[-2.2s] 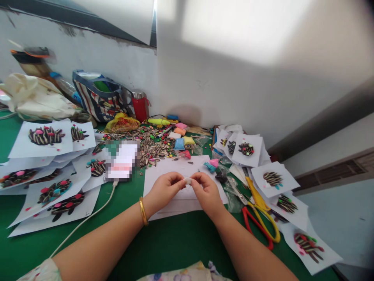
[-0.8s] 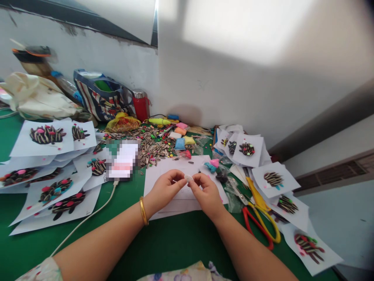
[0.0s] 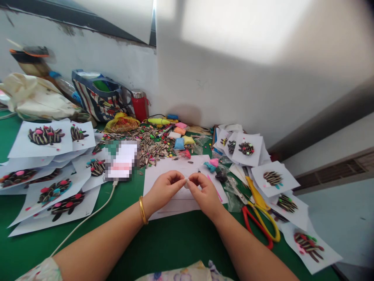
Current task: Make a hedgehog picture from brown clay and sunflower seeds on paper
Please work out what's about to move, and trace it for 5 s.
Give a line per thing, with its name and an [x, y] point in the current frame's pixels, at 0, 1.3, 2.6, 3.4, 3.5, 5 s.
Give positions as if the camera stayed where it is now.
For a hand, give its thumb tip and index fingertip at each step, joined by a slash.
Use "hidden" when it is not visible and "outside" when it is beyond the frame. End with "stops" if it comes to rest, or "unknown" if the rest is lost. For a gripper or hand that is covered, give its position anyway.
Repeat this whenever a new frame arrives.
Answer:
small piece of white clay: [186, 182] [180, 186] [175, 188] stops
left hand: [188, 180]/[185, 183] [174, 186]/[175, 186] [172, 204]/[177, 192] stops
right hand: [189, 182]/[188, 185] [187, 185]/[182, 184] [183, 194]/[178, 186] [184, 193]/[178, 185] [184, 192]/[178, 185] [185, 194]/[174, 184]

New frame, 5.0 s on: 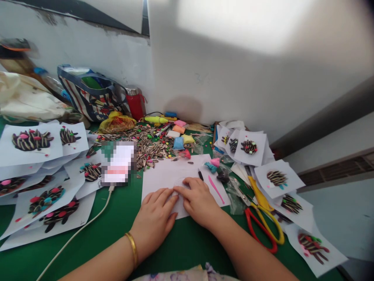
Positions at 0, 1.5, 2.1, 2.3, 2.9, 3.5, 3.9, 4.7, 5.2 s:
right hand: [186, 197]/[174, 187] [186, 197]/[174, 186] [188, 200]/[178, 190] [187, 204]/[177, 190] [187, 205]/[177, 189] [187, 209]/[177, 190] [187, 208]/[178, 191] [188, 206]/[177, 189] [188, 205]/[178, 189]

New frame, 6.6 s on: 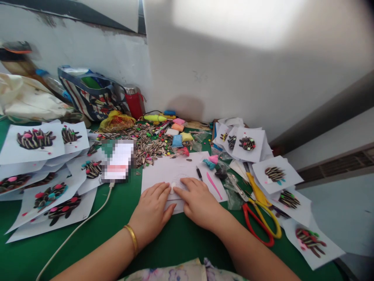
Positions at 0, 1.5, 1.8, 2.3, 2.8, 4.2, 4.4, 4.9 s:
left hand: [173, 203]/[173, 189] [170, 205]/[174, 193] [173, 207]/[178, 190] [170, 209]/[174, 193] [172, 211]/[175, 193] [173, 213]/[175, 193] [174, 210]/[176, 191] [174, 209]/[177, 190]

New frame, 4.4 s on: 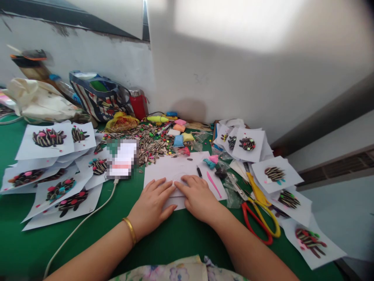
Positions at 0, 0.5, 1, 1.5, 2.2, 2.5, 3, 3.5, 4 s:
left hand: [174, 206]/[177, 189] [174, 205]/[177, 187] [170, 196]/[170, 188] [172, 188]/[169, 188] [172, 187]/[170, 187] [172, 187]/[170, 188] [167, 191]/[169, 190] stops
right hand: [187, 198]/[175, 183] [187, 198]/[175, 183] [188, 199]/[174, 185] [188, 199]/[174, 186] [188, 198]/[174, 186] [189, 199]/[174, 186] [184, 198]/[172, 188] stops

